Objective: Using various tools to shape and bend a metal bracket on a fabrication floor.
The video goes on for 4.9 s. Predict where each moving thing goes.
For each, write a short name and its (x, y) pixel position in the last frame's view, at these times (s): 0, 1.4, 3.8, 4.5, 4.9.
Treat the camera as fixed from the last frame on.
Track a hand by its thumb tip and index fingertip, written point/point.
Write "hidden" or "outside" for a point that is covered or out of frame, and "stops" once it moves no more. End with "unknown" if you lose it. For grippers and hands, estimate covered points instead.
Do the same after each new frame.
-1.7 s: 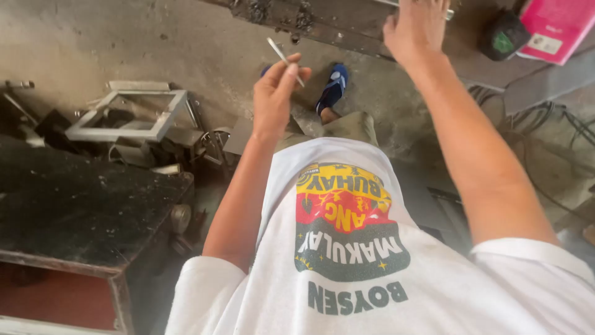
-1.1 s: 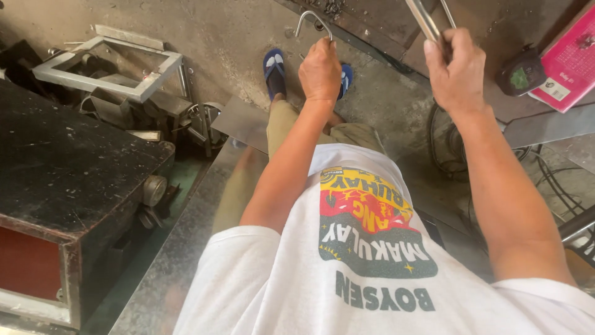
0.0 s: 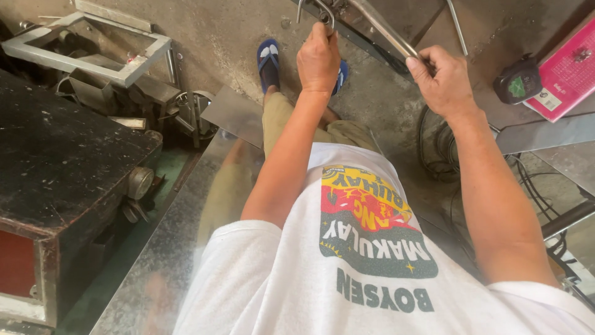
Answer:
straight steel pipe: (390, 33) (342, 63) hidden hidden (329, 75)
left hand: (334, 32)/(327, 33) (310, 29)/(301, 26) (326, 48)/(309, 60) (322, 41)/(302, 52) (324, 36)/(319, 62)
right hand: (409, 61)/(419, 62) (348, 93)/(354, 107) unknown

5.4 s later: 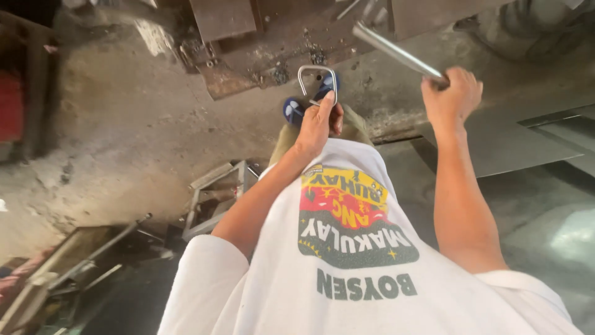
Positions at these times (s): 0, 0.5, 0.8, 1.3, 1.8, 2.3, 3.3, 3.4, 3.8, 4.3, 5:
bent steel rod bracket: (317, 84) (335, 71) (395, 59) (448, 35) (334, 86) (317, 87) (319, 88) (326, 88) (342, 69) (341, 72) (339, 76)
straight steel pipe: (402, 56) (364, 14) (377, 5) stops
left hand: (328, 95)/(339, 115) (351, 86)/(362, 102) (404, 79)/(408, 98) (370, 101)/(375, 105) (320, 94)/(324, 107) (299, 89)/(303, 97) (295, 94)/(306, 94) (299, 92)/(312, 91) (310, 74)/(326, 73) (310, 75)/(325, 76) (310, 78)/(324, 80)
right hand: (433, 81)/(443, 85) (399, 10)/(403, 5) (408, 26)/(403, 49) (463, 3)/(473, 26) (348, 78)/(342, 86) (327, 85)/(325, 93) (349, 77)/(342, 76) (349, 73)/(340, 74) (363, 51)/(354, 56) (361, 54)/(354, 60) (359, 59)/(352, 66)

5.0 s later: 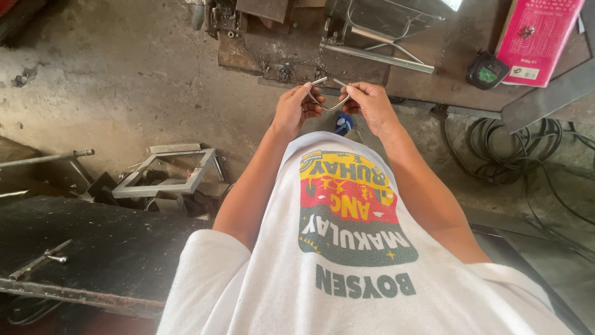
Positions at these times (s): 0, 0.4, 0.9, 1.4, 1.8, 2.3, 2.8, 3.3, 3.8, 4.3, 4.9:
bent steel rod bracket: (329, 94) (330, 94) (315, 92) (318, 88) (329, 104) (317, 106) (311, 101) (309, 99) (322, 95) (315, 74) (311, 76)
left hand: (307, 84)/(317, 91) (307, 84)/(318, 91) (298, 69)/(304, 85) (302, 89)/(314, 93) (313, 110)/(314, 117) (302, 100)/(311, 103) (296, 93)/(303, 97) (296, 98)/(300, 102) (307, 92)/(309, 91) (297, 78)/(292, 74) (295, 76)/(291, 71)
right hand: (349, 88)/(343, 92) (351, 89)/(344, 93) (331, 104)/(326, 108) (330, 103)/(325, 105) (342, 99)/(338, 110) (330, 103)/(328, 108) (326, 106)/(322, 111) (323, 108)/(319, 112) (335, 91)/(338, 101) (325, 66)/(329, 74) (326, 74)/(331, 85)

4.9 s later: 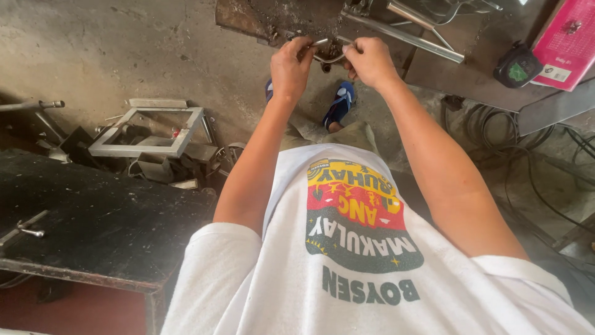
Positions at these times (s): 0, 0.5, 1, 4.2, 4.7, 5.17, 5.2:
bent steel rod bracket: (330, 49) (336, 60) (318, 38) outside outside outside outside
left hand: (312, 48)/(308, 41) (316, 57)/(312, 50) (300, 50)/(300, 38) outside outside outside outside
right hand: (346, 48)/(350, 62) (350, 58)/(351, 70) (344, 25)/(344, 41) outside unknown

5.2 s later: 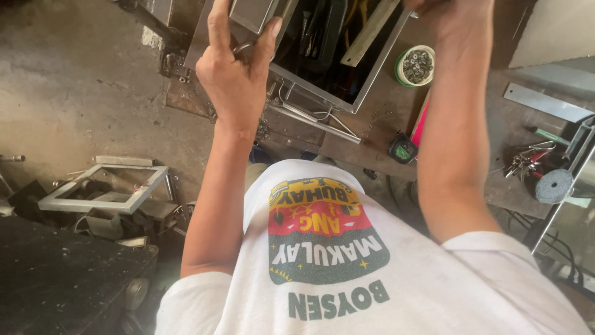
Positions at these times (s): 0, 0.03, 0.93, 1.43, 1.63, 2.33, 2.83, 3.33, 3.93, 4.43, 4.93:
bent steel rod bracket: (242, 47) (243, 50) (344, 117) (438, 246) (470, 263) (503, 173) (504, 253) (457, 251) (291, 187) (227, 133) (191, 75)
yellow-handled hammer: hidden hidden (497, 179) (505, 291) (516, 310) (554, 258) (541, 302) (506, 294) (320, 207) (273, 157) (235, 162)
steel toolbox lid: (253, 11) (253, 13) (300, 74) stops
left hand: (274, 25)/outside (276, 26)/outside (376, 125)/(358, 91) (440, 248)/(430, 240) (466, 261)/(462, 255) (489, 174)/(491, 176) (498, 252)/(495, 250) (457, 250)/(449, 251) (285, 181)/(285, 188) (204, 123)/(211, 132) (181, 76)/(189, 80)

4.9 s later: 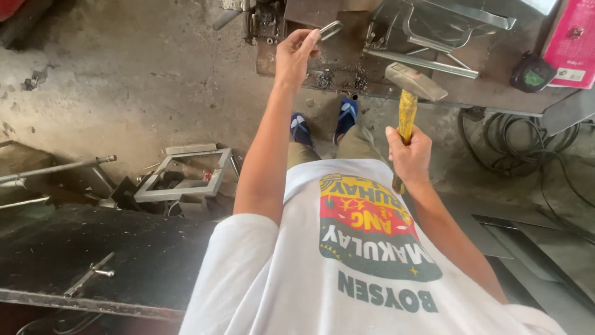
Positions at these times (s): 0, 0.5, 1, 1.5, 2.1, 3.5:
bent steel rod bracket: (327, 32) (327, 36) (297, 43) (298, 41) (306, 50) outside
yellow-handled hammer: (407, 114) (379, 80) (354, 81) (351, 75) (362, 82) hidden
steel toolbox lid: (516, 5) (516, 5) (516, 5) (516, 5) hidden outside
left hand: (318, 34)/(322, 38) (306, 32)/(310, 35) (281, 33)/(283, 38) (278, 28)/(281, 36) (291, 42)/(291, 53) outside
right hand: (389, 129)/(392, 139) (368, 94)/(378, 103) (340, 92)/(345, 101) (337, 90)/(345, 99) (353, 98)/(361, 106) outside

